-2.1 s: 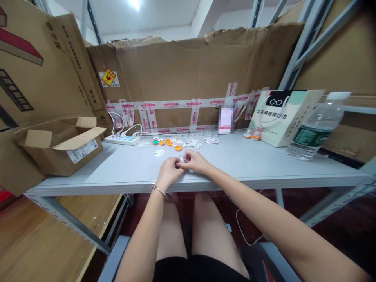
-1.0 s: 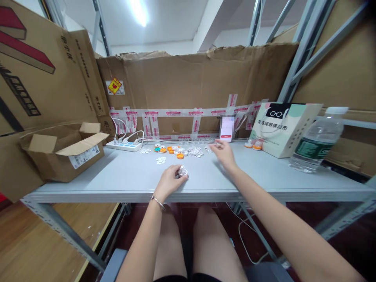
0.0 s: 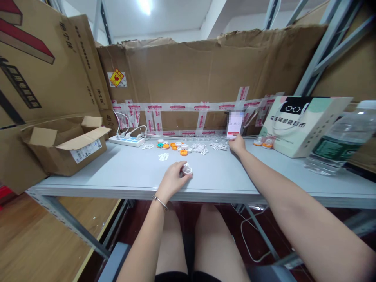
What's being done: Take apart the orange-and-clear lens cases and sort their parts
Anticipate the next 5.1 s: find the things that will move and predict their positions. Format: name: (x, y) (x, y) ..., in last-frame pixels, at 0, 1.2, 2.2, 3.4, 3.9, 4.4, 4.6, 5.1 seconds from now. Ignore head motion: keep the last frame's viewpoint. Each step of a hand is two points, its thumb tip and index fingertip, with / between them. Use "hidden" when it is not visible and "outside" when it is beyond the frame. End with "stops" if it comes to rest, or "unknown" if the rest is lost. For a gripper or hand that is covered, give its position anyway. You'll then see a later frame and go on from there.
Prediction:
white lens basket stem: (186, 166) (187, 165) (188, 167) hidden hidden (222, 153) (197, 161) (190, 159)
right hand: (228, 135)/(230, 133) (186, 171)/(187, 167) (189, 168)/(185, 167) unknown

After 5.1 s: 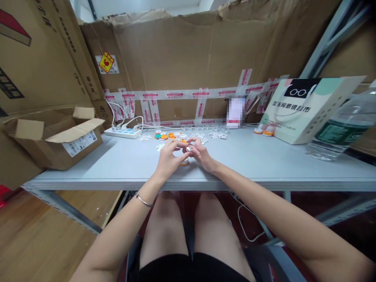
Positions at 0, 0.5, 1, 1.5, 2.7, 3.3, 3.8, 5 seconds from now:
white lens basket cover: hidden hidden hidden (186, 149) (192, 147) (213, 133) (204, 135) hidden
left hand: (191, 153)/(190, 148) (184, 151)/(185, 145) (184, 152)/(188, 146) (183, 152)/(187, 151) (186, 154)/(185, 151) (182, 152)/(183, 146) stops
right hand: (194, 142)/(190, 144) (190, 144)/(188, 145) (188, 148)/(184, 148) (184, 149)/(182, 149) (188, 144)/(192, 145) (211, 131)/(211, 131) (203, 130)/(205, 132) (183, 148)/(183, 150)

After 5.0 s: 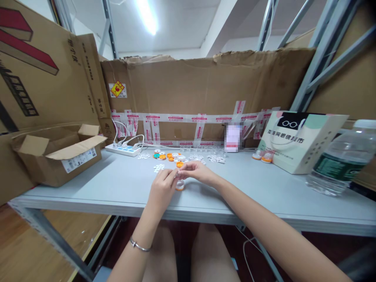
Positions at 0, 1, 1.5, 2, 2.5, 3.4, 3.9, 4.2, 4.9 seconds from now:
white lens basket stem: (178, 172) (180, 174) (177, 174) (172, 173) (173, 176) (187, 162) hidden hidden hidden
white lens basket cover: hidden (181, 173) (179, 171) (208, 148) (203, 156) hidden hidden hidden hidden
left hand: (178, 176)/(180, 170) (179, 176)/(181, 173) (177, 176)/(180, 171) (175, 175)/(177, 170) (176, 176)/(179, 170) (181, 178)/(181, 164) (173, 174)/(176, 172) (173, 174)/(177, 174) (182, 188)/(176, 182)
right hand: (179, 173)/(179, 174) (178, 172)/(178, 176) (178, 172)/(178, 173) (206, 148)/(204, 148) (201, 155)/(202, 155) (189, 160)/(189, 164) (222, 154)/(223, 154) (222, 155)/(224, 157) (183, 192)/(181, 182)

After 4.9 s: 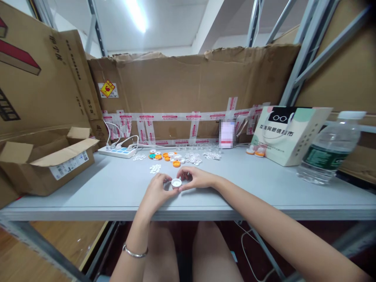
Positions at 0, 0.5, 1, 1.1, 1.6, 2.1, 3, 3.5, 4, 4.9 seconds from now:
round white cap liner: (176, 183) (177, 182) (182, 165) (178, 164) (170, 162) stops
small white gear: hidden hidden hidden hidden hidden hidden (179, 184) (178, 182) (177, 182) (149, 169)
left hand: (180, 188)/(173, 182) (180, 187)/(174, 185) (177, 188)/(173, 186) (177, 189)/(174, 186) (178, 188)/(174, 185) (178, 188)/(175, 185) (178, 184)/(179, 184) (176, 185)/(177, 187) (176, 186)/(174, 188) (146, 171)/(148, 174)
right hand: (181, 193)/(178, 182) (178, 188)/(177, 183) (180, 167)/(181, 164) (176, 167)/(177, 163) (169, 165)/(170, 160) (175, 172)/(176, 172) (181, 191)/(176, 185) stops

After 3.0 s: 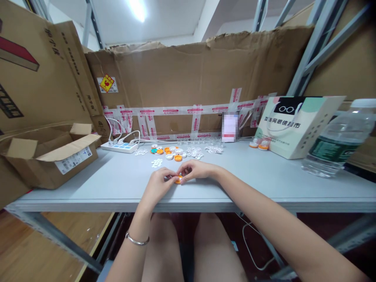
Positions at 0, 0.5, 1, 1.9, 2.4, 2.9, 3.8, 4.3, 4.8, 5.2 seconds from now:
small white gear: (179, 178) (178, 176) (177, 175) (150, 163) (152, 163) hidden hidden hidden hidden hidden
small white gear: hidden hidden hidden hidden hidden (176, 176) (157, 167) (148, 162) (151, 163) hidden
left hand: (178, 178)/(179, 177) (177, 179)/(177, 181) (177, 179)/(175, 182) (147, 166)/(148, 169) (151, 160)/(154, 161) (178, 178)/(182, 178) (179, 177)/(177, 180) (149, 163)/(150, 164) (149, 166)/(148, 168) (164, 171)/(165, 172)

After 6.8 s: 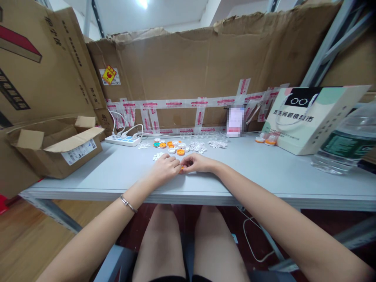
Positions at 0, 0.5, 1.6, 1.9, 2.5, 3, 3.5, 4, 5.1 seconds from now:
orange lens case cap: (182, 169) (180, 169) (179, 169) (179, 168) (179, 169) (181, 169) (182, 169) (158, 140) (158, 141)
left hand: (180, 167)/(175, 170) (178, 166)/(176, 168) (142, 154)/(141, 156) (140, 154)/(139, 156) (174, 164)/(168, 164) (185, 174)/(182, 167) (185, 172)/(180, 169) (160, 144)/(156, 144) (183, 171)/(183, 171)
right hand: (181, 173)/(182, 172) (181, 173)/(180, 171) (180, 172)/(177, 168) (180, 173)/(177, 167) (180, 163)/(178, 163) (180, 161)/(179, 163) (180, 159)/(181, 161) (181, 156)/(181, 158) (183, 155)/(184, 158)

